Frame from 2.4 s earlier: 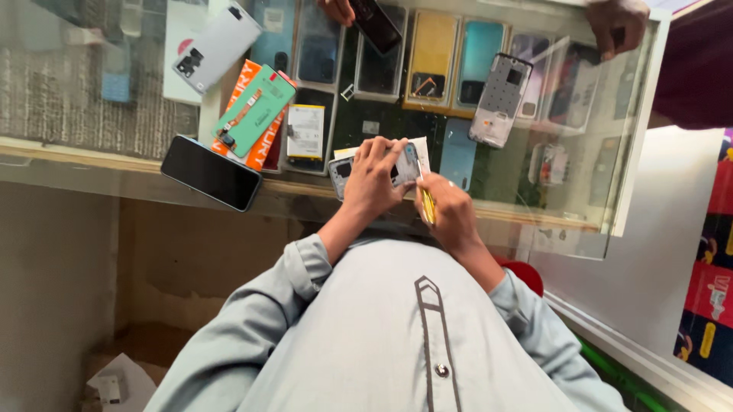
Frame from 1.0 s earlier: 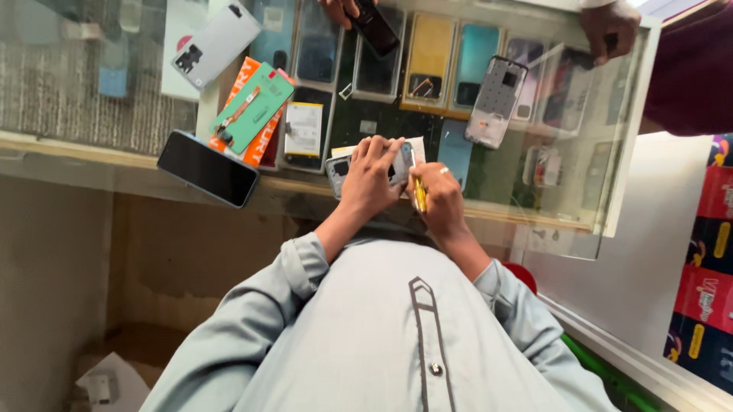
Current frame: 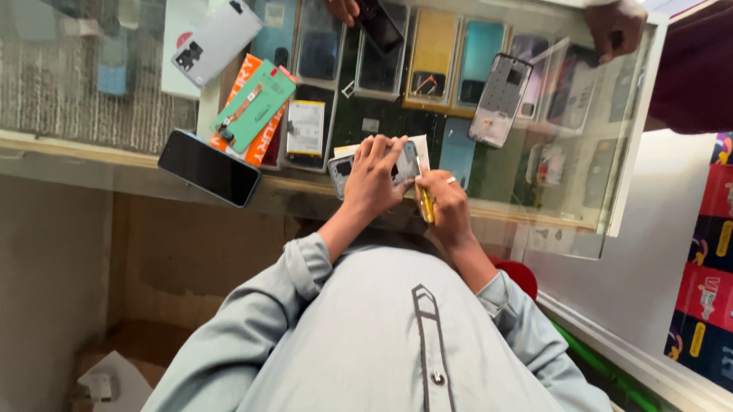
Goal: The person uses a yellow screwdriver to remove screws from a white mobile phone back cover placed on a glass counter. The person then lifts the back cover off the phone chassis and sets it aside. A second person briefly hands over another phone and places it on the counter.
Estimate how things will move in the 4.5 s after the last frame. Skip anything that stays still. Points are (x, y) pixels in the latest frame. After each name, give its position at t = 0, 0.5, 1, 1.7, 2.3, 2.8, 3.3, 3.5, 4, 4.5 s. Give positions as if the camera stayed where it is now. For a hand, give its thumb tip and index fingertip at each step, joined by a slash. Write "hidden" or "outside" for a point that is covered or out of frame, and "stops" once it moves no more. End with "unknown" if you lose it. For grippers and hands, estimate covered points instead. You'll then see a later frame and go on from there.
yellow screwdriver: (425, 198) (421, 188) (418, 183) (421, 191) (420, 186) (418, 185) (418, 190) (422, 195) (421, 195) (420, 187)
right hand: (418, 182)/(419, 173) (416, 180)/(417, 172) (414, 182)/(417, 171) (413, 180)/(415, 169) (413, 176)/(415, 166) (413, 182)/(417, 172) (416, 182)/(416, 171) (417, 180)/(416, 171) (418, 178)/(417, 159) (414, 182)/(416, 157)

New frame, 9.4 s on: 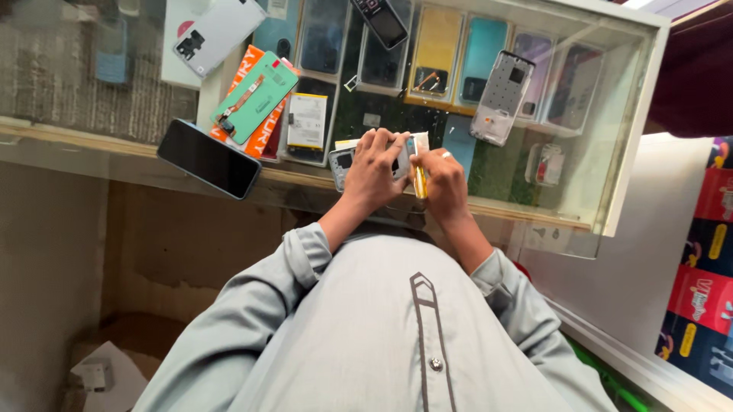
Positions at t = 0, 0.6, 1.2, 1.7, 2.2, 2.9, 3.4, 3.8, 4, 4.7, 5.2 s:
yellow screwdriver: (419, 177) (463, 193) (428, 159) (421, 151) (425, 150) (442, 153) (433, 148) (435, 149) (446, 147) (415, 149) (459, 149)
flat white and yellow package: (383, 150) (383, 150) (383, 150) (383, 150) (383, 150) (389, 158) (388, 163) (391, 162) (392, 162) stops
left hand: (409, 182)/(406, 137) (413, 183)/(407, 136) (412, 184)/(406, 135) (411, 182)/(407, 136) (414, 185)/(410, 137) (419, 188)/(415, 139) stops
right hand: (417, 176)/(417, 163) (442, 170)/(443, 173) (418, 149)/(426, 151) (421, 146)/(426, 146) (423, 144)/(426, 141) (428, 149)/(430, 151) (422, 143)/(430, 156) (422, 143)/(429, 155) (433, 141)/(429, 150) (418, 152)/(431, 149) (444, 146)/(445, 144)

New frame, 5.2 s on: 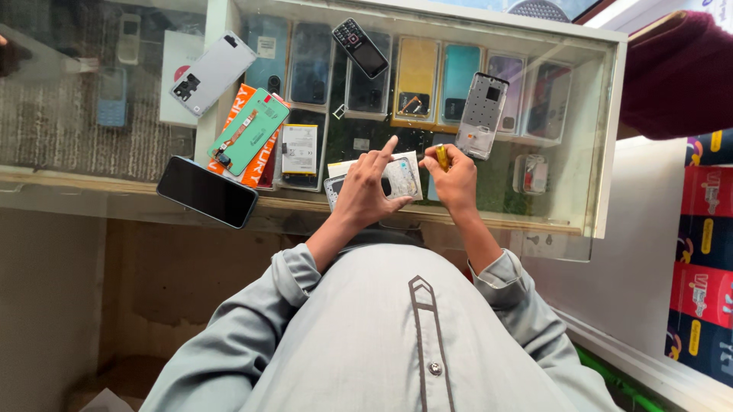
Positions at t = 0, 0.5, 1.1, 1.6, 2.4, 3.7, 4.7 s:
yellow screwdriver: (441, 157) (409, 162) (441, 167) (432, 164) (433, 162) (445, 164) (459, 163)
right hand: (427, 155)/(427, 153) (413, 163)/(419, 165) (422, 169)/(420, 168) (416, 163)/(415, 165) (416, 163)/(410, 160) (430, 159)/(425, 167) (444, 159)/(445, 155)

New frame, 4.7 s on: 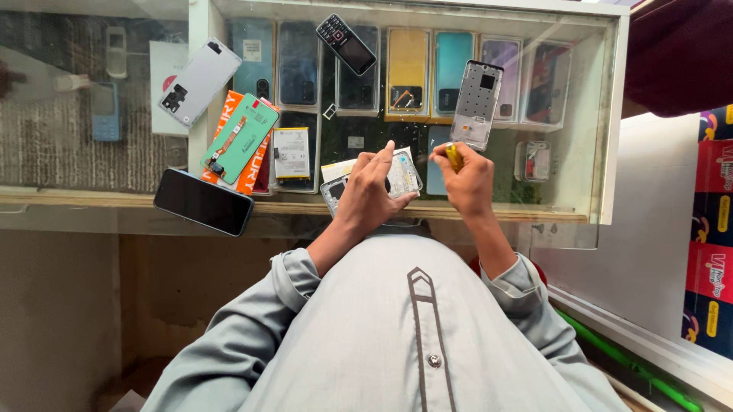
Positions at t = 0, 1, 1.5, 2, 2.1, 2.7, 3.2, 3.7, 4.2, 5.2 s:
yellow screwdriver: (452, 157) (444, 154) (418, 160) (411, 167) (413, 170) (456, 169) (465, 166) (465, 168) (467, 167) (507, 160)
white phone back frame: (370, 184) (370, 190) (373, 195) (371, 195) (371, 196) (372, 190) (396, 180) (389, 178) (376, 181) (370, 185)
left hand: (410, 197)/(389, 141) (411, 203)/(386, 142) (412, 209)/(392, 149) (410, 208)/(391, 152) (411, 208)/(390, 152) (412, 207)/(390, 141) (372, 171)/(337, 135) (342, 167)/(356, 172) (337, 175)/(351, 176) (340, 193)/(324, 174)
right hand: (437, 154)/(437, 150) (428, 157)/(432, 143) (405, 162)/(417, 164) (410, 168)/(412, 161) (414, 168)/(415, 162) (438, 162)/(435, 162) (443, 161)/(438, 160) (446, 165)/(446, 174) (455, 164)/(461, 164) (383, 215)/(372, 154)

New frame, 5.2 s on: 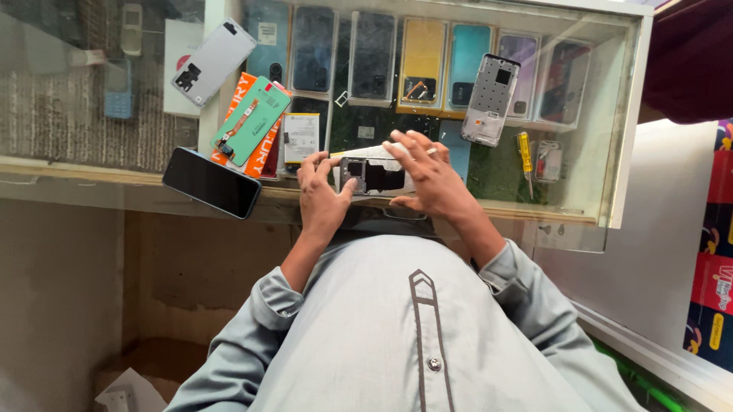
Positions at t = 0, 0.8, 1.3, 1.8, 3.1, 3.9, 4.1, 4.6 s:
white phone back frame: (384, 176) (389, 165) (400, 166) (409, 162) (582, 129) (569, 143) stops
flat white and yellow package: (378, 165) (385, 175) (395, 174) (406, 170) (561, 133) (555, 145) stops
left hand: (352, 183)/(338, 162) (356, 170)/(354, 161) (363, 168)/(362, 154) (355, 165)/(357, 153) (373, 164)/(372, 143) (365, 179)/(368, 170) (364, 181)/(368, 170) (346, 179)/(349, 170)
right hand: (394, 208)/(388, 145) (416, 173)/(413, 146) (432, 173)/(436, 160) (446, 169)/(450, 158) (599, 157)/(600, 148) (485, 128)/(489, 125) (486, 120)/(492, 123) (451, 165)/(456, 152)

